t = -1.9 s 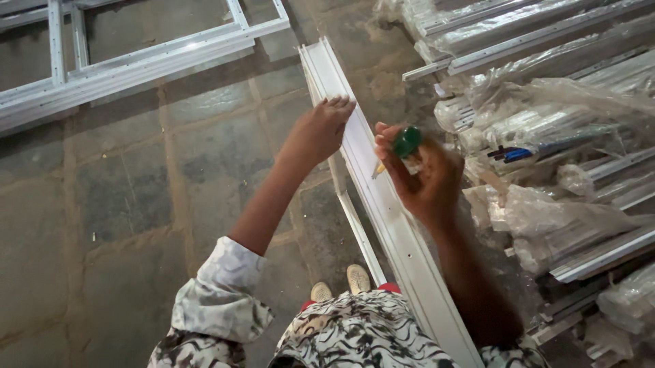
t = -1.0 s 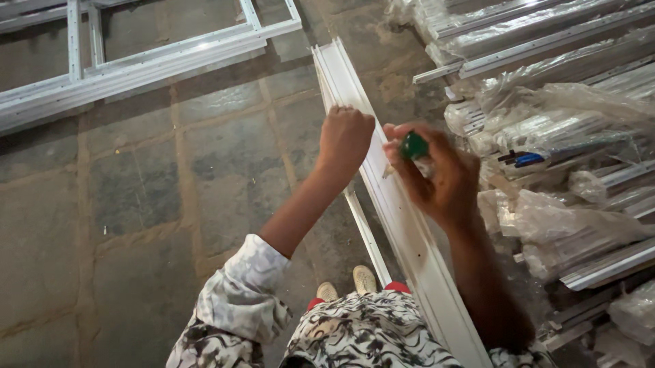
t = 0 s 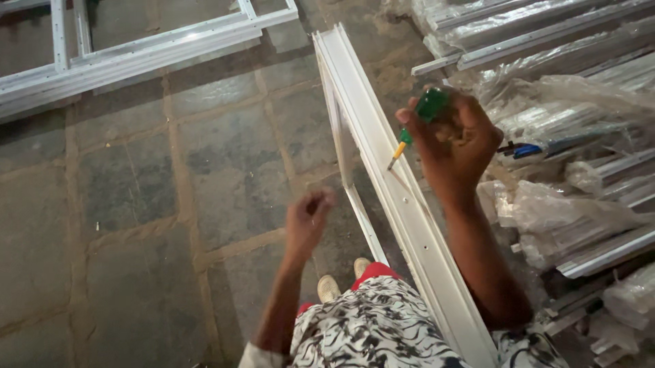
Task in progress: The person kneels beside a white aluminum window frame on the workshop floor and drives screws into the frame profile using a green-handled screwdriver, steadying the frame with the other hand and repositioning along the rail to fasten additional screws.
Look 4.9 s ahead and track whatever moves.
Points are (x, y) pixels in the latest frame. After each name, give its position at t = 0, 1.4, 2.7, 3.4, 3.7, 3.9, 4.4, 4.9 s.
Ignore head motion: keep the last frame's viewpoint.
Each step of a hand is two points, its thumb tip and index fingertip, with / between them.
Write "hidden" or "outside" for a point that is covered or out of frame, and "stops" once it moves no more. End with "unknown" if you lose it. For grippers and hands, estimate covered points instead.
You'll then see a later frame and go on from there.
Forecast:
green-handled screwdriver: (413, 127) (583, 246) (438, 206) (445, 211) (447, 215) (443, 213) (434, 212) (426, 213)
small metal screw: hidden (453, 244) (415, 232) (419, 231) (419, 232) (418, 231) (425, 237) hidden
left hand: (328, 199)/(330, 195) (452, 252)/(465, 241) (402, 227)/(413, 224) (404, 227)/(415, 222) (406, 223)/(416, 220) (404, 227)/(412, 223) (411, 231)/(419, 199) (427, 233)/(442, 218)
right hand: (408, 113)/(426, 95) (649, 259)/(639, 239) (439, 196)/(443, 177) (446, 203)/(448, 185) (445, 210)/(449, 190) (441, 207)/(445, 188) (420, 212)/(429, 192) (417, 213)/(432, 196)

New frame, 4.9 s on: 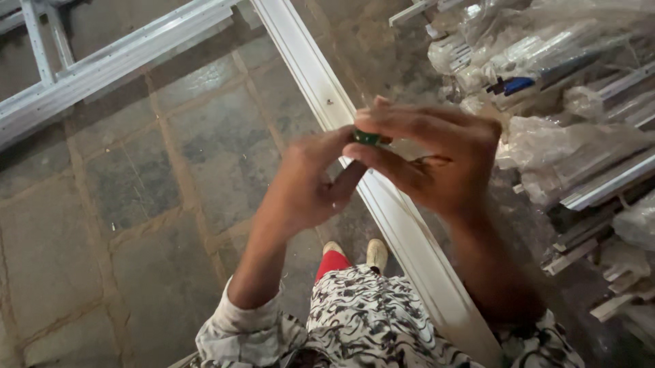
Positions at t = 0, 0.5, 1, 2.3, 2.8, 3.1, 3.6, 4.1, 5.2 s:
green-handled screwdriver: (365, 138) (374, 138) (360, 123) hidden hidden hidden (388, 168) (424, 165) hidden
white aluminum window frame: (377, 185) (377, 185) (377, 185) (377, 185) (377, 185) (377, 185) (377, 185) (392, 138) (401, 139)
small metal screw: hidden hidden hidden hidden hidden hidden (352, 170) (376, 162) hidden
left hand: (374, 168)/(387, 141) (381, 167)/(365, 146) (364, 153)/(362, 128) (492, 180)/(481, 145) (506, 202)/(472, 155) (478, 188)/(479, 116) (360, 137)/(328, 45) (371, 125)/(420, 128) (383, 135)/(430, 137)
right hand: (354, 141)/(366, 110) (350, 121)/(355, 96) (363, 137)/(369, 109) (410, 88)/(457, 110) (516, 71)/(550, 88) (405, 131)/(428, 143) (430, 212)/(462, 207) (473, 137)/(468, 171) unknown

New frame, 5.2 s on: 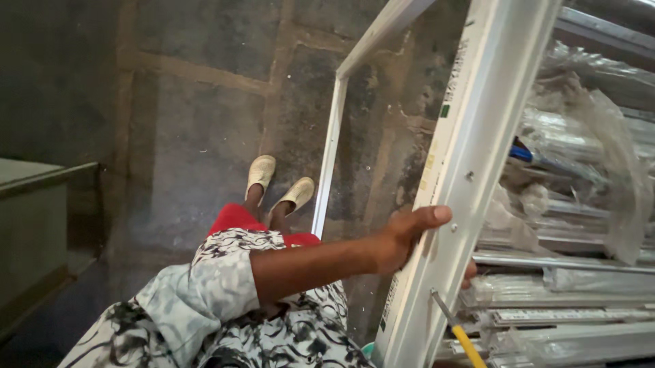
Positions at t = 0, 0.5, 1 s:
white aluminum window frame: (448, 220) (445, 225) (448, 233)
left hand: (443, 212)/(469, 236) (446, 228)/(468, 252) (441, 239)/(452, 249)

